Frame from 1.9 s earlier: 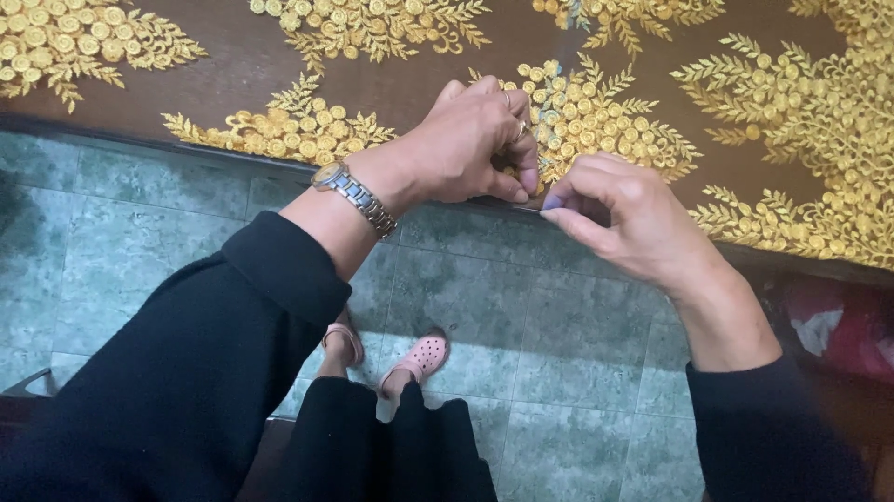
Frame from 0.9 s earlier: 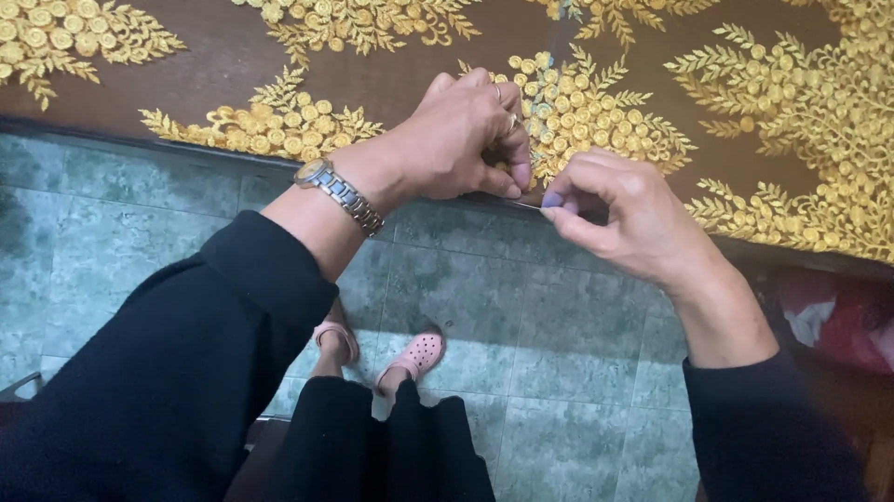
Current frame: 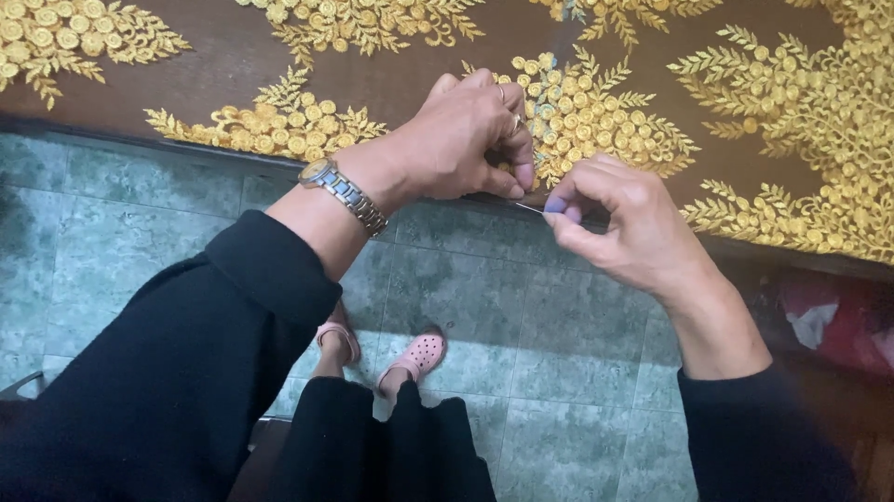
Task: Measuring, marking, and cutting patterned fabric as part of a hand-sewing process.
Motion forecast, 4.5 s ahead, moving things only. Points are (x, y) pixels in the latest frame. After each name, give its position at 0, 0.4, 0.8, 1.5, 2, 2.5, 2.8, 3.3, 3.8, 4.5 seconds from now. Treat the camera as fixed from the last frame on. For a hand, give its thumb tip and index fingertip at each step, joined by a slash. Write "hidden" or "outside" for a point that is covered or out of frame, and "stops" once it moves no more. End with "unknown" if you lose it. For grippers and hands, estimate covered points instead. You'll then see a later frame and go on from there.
right hand: (554, 216)/(563, 222) (556, 214)/(562, 221) (548, 212)/(557, 214) (546, 210)/(555, 205) (550, 209)/(559, 209) (546, 211)/(555, 209) (541, 210)/(551, 209) (542, 211)/(551, 209) (541, 213)/(547, 210) (562, 223)/(575, 213)

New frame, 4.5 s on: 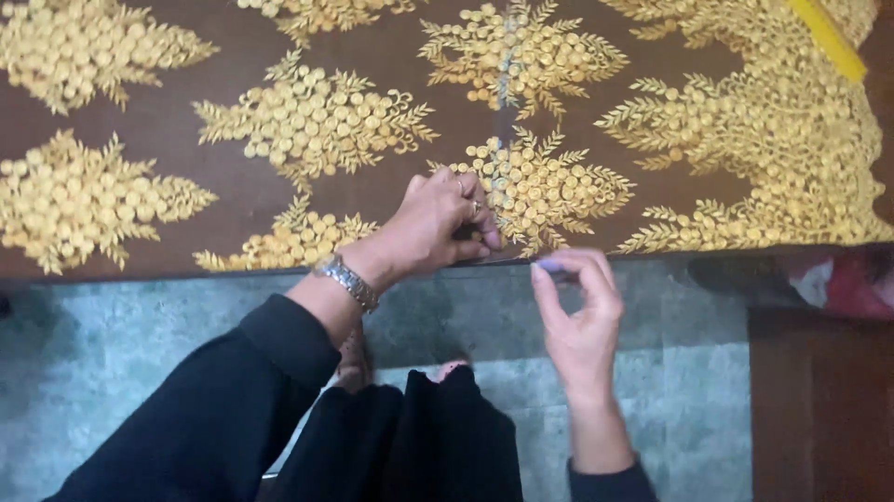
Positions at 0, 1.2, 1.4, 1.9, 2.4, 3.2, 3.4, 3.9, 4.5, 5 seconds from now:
sewing needle with thread: (514, 262) (478, 265) (480, 268) (480, 260) (478, 260) (494, 302) (515, 301) (504, 315) (458, 347) (461, 325)
right hand: (533, 272)/(541, 264) (479, 267)/(474, 270) (479, 277)/(477, 274) (488, 267)/(485, 260) (481, 263)/(486, 272) (495, 303)/(500, 301) (530, 301)/(545, 289) (507, 321)/(502, 313) (467, 347)/(454, 350) (470, 328)/(462, 325)

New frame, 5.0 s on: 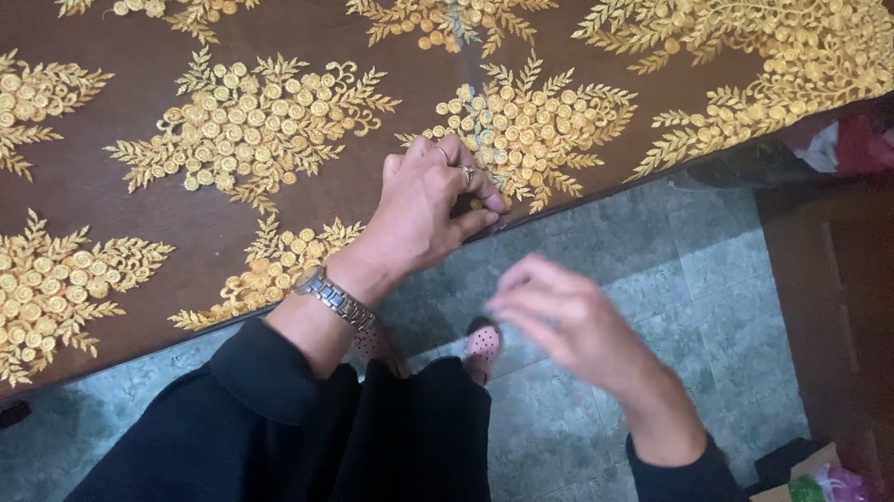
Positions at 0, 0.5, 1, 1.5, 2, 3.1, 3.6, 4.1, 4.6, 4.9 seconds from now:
sewing needle with thread: (489, 310) (508, 232) (510, 231) (507, 229) (507, 230) (503, 230) (501, 233) (498, 233) (489, 237) (483, 243)
right hand: (500, 311)/(490, 310) (524, 239)/(526, 234) (527, 234)/(526, 229) (524, 233)/(524, 230) (526, 234)/(525, 226) (521, 234)/(519, 223) (519, 235)/(522, 225) (522, 238)/(516, 231) (536, 227)/(542, 215) (483, 258)/(482, 253)

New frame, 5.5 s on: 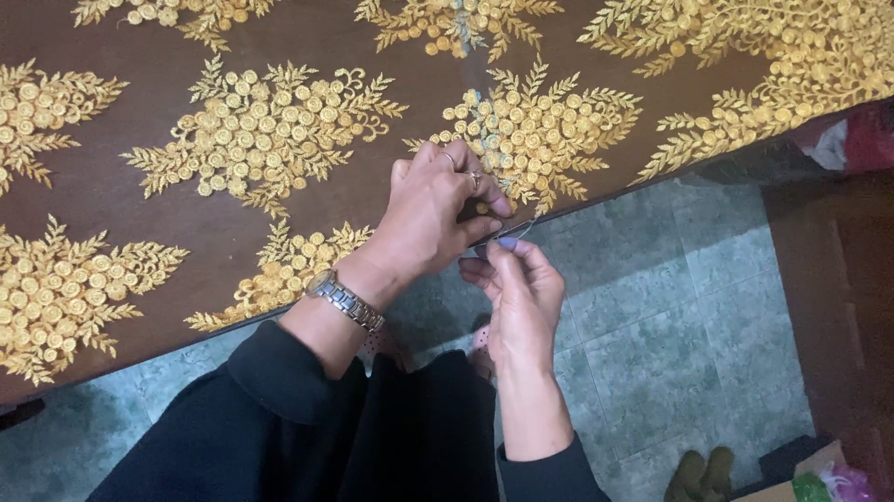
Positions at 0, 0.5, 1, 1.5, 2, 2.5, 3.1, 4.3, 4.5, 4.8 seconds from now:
sewing needle with thread: (490, 240) (490, 242) (484, 256) (458, 316) (452, 356) (446, 372) (530, 310) (525, 218) (524, 226) (517, 232)
left hand: (496, 231)/(497, 217) (495, 230)/(496, 216) (496, 229)/(498, 217) (496, 231)/(499, 219) (504, 225)/(505, 210) (503, 221)/(506, 208) (501, 215)/(502, 208) (468, 223)/(466, 218) (487, 229)/(482, 225) (489, 227)/(480, 223)
right hand: (492, 246)/(494, 245) (492, 245)/(492, 245) (478, 262)/(476, 262) (460, 320)/(456, 320) (455, 355)/(455, 356) (450, 372)/(453, 373) (539, 319)/(540, 311) (550, 219)/(545, 212) (548, 224)/(538, 217) (545, 228)/(534, 221)

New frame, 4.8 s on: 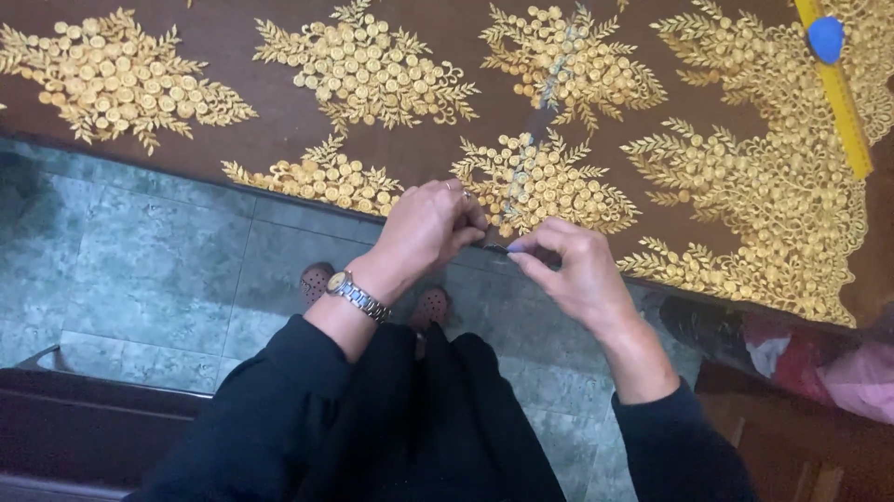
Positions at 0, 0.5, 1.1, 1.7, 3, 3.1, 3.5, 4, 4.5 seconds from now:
left hand: (477, 239)/(473, 231) (481, 240)/(476, 231) (480, 240)/(476, 231) (483, 240)/(478, 233) (482, 241)/(476, 233) (481, 240)/(476, 233) (482, 240)/(477, 233) (463, 252)/(460, 240) (470, 257)/(463, 236)

